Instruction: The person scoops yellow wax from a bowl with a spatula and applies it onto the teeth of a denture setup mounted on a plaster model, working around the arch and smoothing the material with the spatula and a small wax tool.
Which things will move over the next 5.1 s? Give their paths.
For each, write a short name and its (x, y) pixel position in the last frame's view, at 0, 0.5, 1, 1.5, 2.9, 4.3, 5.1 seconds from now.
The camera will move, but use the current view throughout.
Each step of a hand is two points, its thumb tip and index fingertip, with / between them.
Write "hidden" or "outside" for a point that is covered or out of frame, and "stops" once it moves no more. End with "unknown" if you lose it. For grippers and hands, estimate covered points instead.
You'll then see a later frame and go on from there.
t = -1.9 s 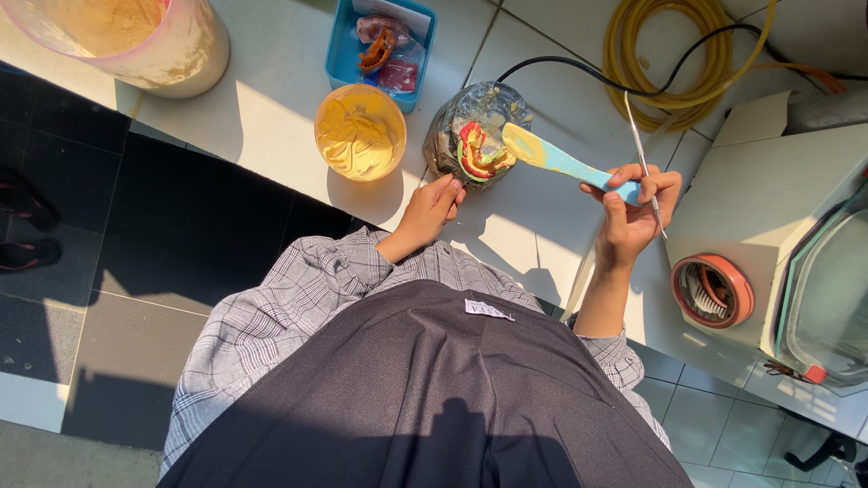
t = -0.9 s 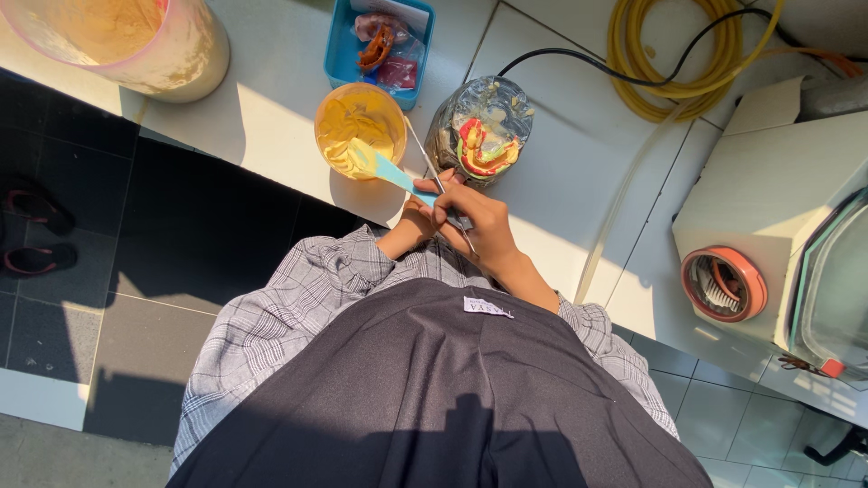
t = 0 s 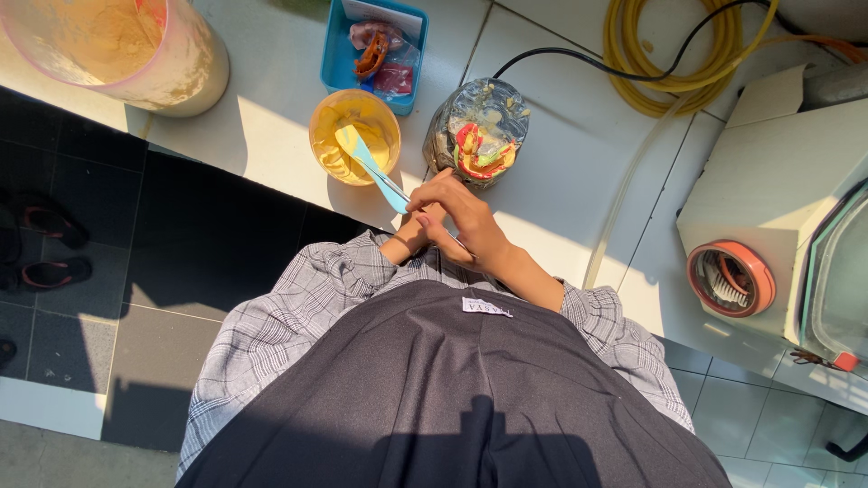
light blue spatula: (372, 167) (372, 168) (371, 161) (389, 149) (552, 171) (644, 177) (659, 176)
thin metal wax tool: (416, 210) (595, 196) (432, 202) (468, 173) (612, 216) (641, 254) (641, 249)
left hand: (465, 183)/(463, 185) (457, 176)/(459, 196) (451, 184)/(464, 156) (458, 186)/(452, 180) (457, 182)/(457, 205) (461, 178)/(472, 195) (459, 177)/(458, 197)
right hand: (422, 218)/(417, 204) (623, 188)/(595, 192) (380, 203)/(381, 172) (416, 161)/(404, 142) (597, 198)/(596, 189) (646, 233)/(650, 217) (657, 228)/(659, 213)

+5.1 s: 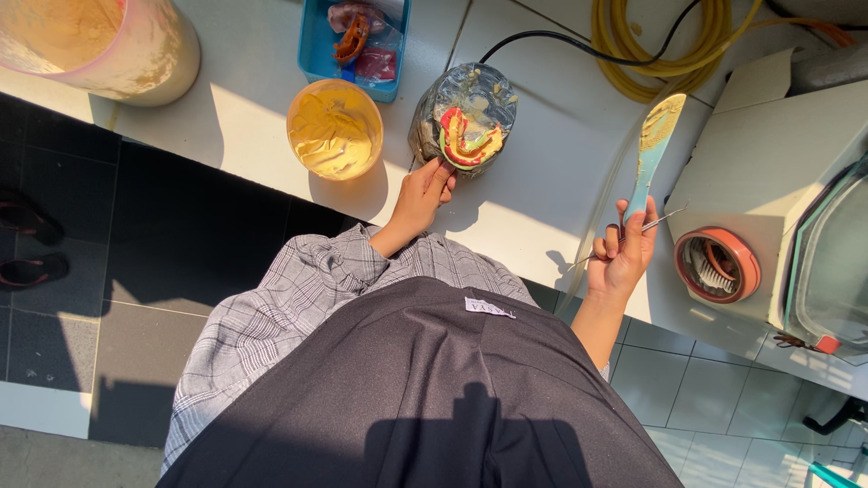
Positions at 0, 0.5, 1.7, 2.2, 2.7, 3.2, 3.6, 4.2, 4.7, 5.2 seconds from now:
light blue spatula: (647, 163) (585, 152) (350, 163) (350, 163) (350, 163) (350, 163) (350, 163) (350, 163) (355, 155) (367, 138)
thin metal wax tool: (629, 236) (598, 220) (476, 192) (485, 182) (487, 185) (508, 200) (597, 210) (573, 169) (386, 168) (398, 139)
dental arch impression tray: (468, 141) (471, 140) (453, 136) (458, 134) (463, 129) (463, 129) (464, 129) (466, 131) (471, 127) (474, 123)
left hand: (447, 166)/(446, 187) (449, 163)/(448, 184) (435, 157)/(443, 169) (437, 155)/(444, 170) (446, 154)/(453, 172) (445, 155)/(453, 171) (445, 153)/(455, 167) (448, 153)/(454, 173) (428, 159)/(453, 143) (460, 171)/(455, 144)
right hand: (644, 215)/(647, 200) (565, 209)/(573, 186) (460, 179)/(454, 174) (464, 172)/(461, 178) (462, 175)/(466, 181) (473, 187)/(475, 181) (604, 200)/(559, 181) (596, 185)/(563, 176) (377, 198)/(380, 169) (390, 164)/(397, 157)

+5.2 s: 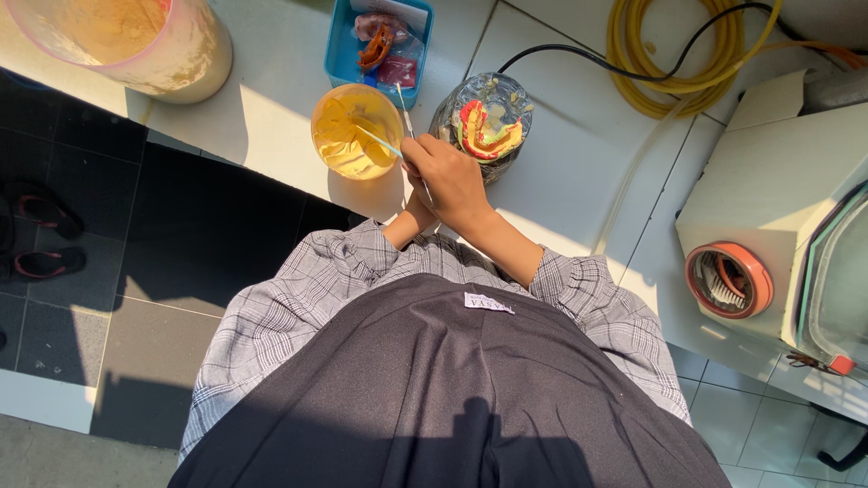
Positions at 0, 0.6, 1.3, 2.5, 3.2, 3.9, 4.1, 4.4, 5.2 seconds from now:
light blue spatula: (384, 144) (378, 164) (544, 140) (499, 149) (359, 168) stops
thin metal wax tool: (414, 145) (452, 160) (618, 172) (566, 183) (431, 183) (571, 194) (564, 183) (572, 184) (578, 181)
left hand: (472, 181)/(468, 154) (470, 175)/(469, 161) (464, 163)/(466, 187) (466, 160)/(468, 185) (464, 173)/(464, 171) (460, 168)/(463, 191) stops
right hand: (405, 169)/(412, 162) (407, 170)/(443, 173) (580, 179)/(609, 202) (533, 195)/(561, 216) (437, 191)/(429, 189) (560, 186)/(561, 180) (548, 171)/(547, 170) (552, 170)/(552, 168) (558, 169)/(556, 164)

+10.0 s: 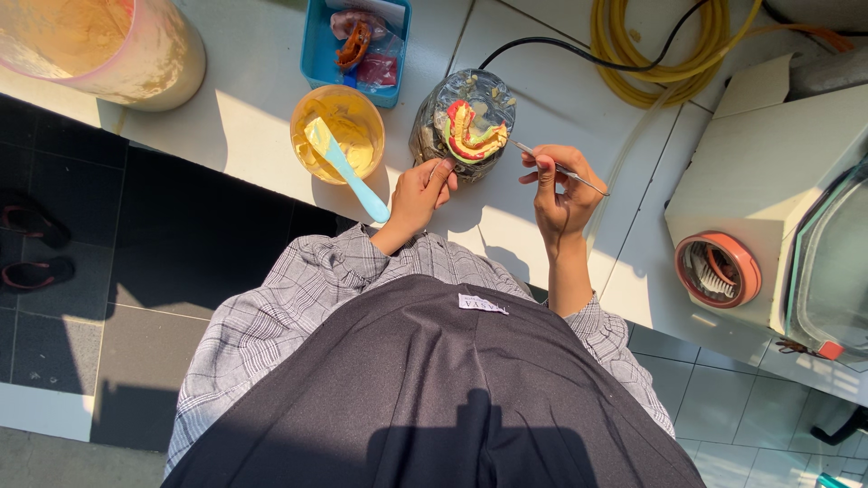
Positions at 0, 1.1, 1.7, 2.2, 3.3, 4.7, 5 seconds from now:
light blue spatula: (345, 168) (345, 168) (345, 168) (345, 168) (364, 156) (376, 148) (360, 157)
thin metal wax tool: (562, 169) (553, 165) (580, 143) (544, 164) (386, 155) (423, 155) (388, 159)
dental arch impression tray: (473, 133) (474, 134) (472, 133) (473, 133) (476, 131) (473, 113) (473, 113)
left hand: (449, 162)/(450, 190) (447, 161)/(449, 187) (448, 162)/(448, 188) (446, 160)/(445, 187) (460, 165)/(450, 150) (355, 177)/(373, 203) (331, 159)/(313, 144)
right hand: (543, 155)/(537, 153) (533, 152)/(530, 156) (575, 131)/(564, 137) (554, 170)/(532, 157) (387, 165)/(382, 157) (411, 170)/(416, 167) (395, 178)/(388, 173)

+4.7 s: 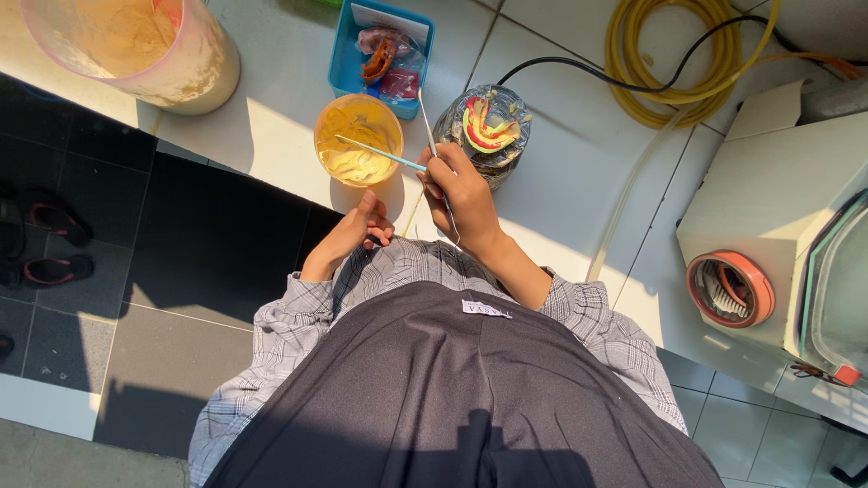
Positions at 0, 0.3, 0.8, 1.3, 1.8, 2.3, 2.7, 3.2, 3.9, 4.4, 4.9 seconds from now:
light blue spatula: (393, 157) (377, 166) (402, 173) (421, 151) (427, 157) (417, 191) (499, 151) (615, 168) (603, 187) (581, 201) (565, 199)
thin metal wax tool: (438, 165) (404, 169) (437, 179) (482, 179) (484, 179) (471, 193) (557, 179) (650, 217) (660, 227) (652, 218) (634, 215)
orange mixing bowl: (358, 140) (359, 139) (374, 155) (387, 139) (380, 144) (363, 125) (388, 144) (380, 138) stops
dental arch impression tray: (490, 126) (490, 126) (490, 126) (490, 126) (490, 126) (490, 126) (490, 126) (490, 126) (481, 129) (486, 153) (487, 155)
left hand: (370, 186)/(386, 213) (348, 168)/(332, 154) (369, 197)/(332, 146) (396, 205)/(332, 141) (410, 210)/(329, 159) (400, 179)/(327, 140) (386, 189)/(355, 167) (344, 166)/(324, 149) (443, 168)/(450, 187) (454, 191)/(458, 207) (455, 189)/(466, 204)
right hand: (426, 180)/(431, 177) (409, 188)/(404, 182) (447, 207)/(451, 210) (477, 202)/(490, 210) (462, 184)/(486, 204) (455, 203)/(487, 208) (541, 192)/(572, 208) (635, 208)/(651, 232) (638, 213)/(655, 238) (609, 210)/(643, 236) (587, 207)/(615, 238)

